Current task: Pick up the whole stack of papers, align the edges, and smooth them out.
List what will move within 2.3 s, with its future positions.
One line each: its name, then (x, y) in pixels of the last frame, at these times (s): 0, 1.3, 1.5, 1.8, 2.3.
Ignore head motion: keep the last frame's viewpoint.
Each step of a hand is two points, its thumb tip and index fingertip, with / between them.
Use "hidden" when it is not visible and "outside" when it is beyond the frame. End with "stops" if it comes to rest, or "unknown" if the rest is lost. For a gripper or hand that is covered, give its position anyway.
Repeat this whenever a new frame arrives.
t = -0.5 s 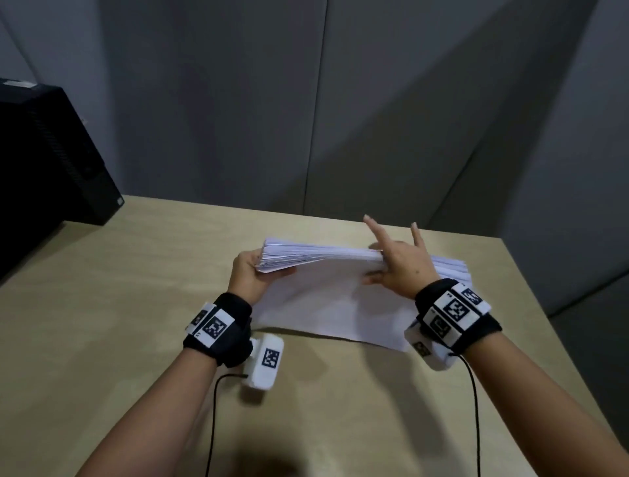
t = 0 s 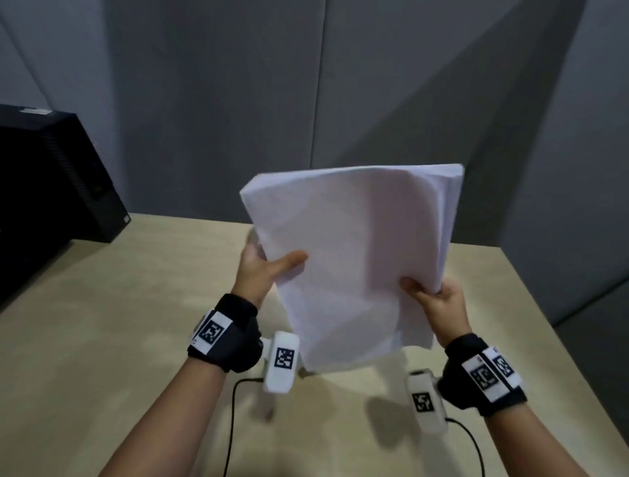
stack of white papers: (354, 264) (361, 284) (360, 280) (357, 274) (334, 347)
left hand: (305, 255)/(276, 226) (328, 293)/(317, 280) (320, 292)/(312, 281) (295, 298)/(298, 290) (290, 345)/(281, 348)
right hand: (400, 281)/(409, 291) (389, 301)/(396, 299) (390, 303)/(396, 298) (398, 312)/(400, 317) (381, 351)/(384, 352)

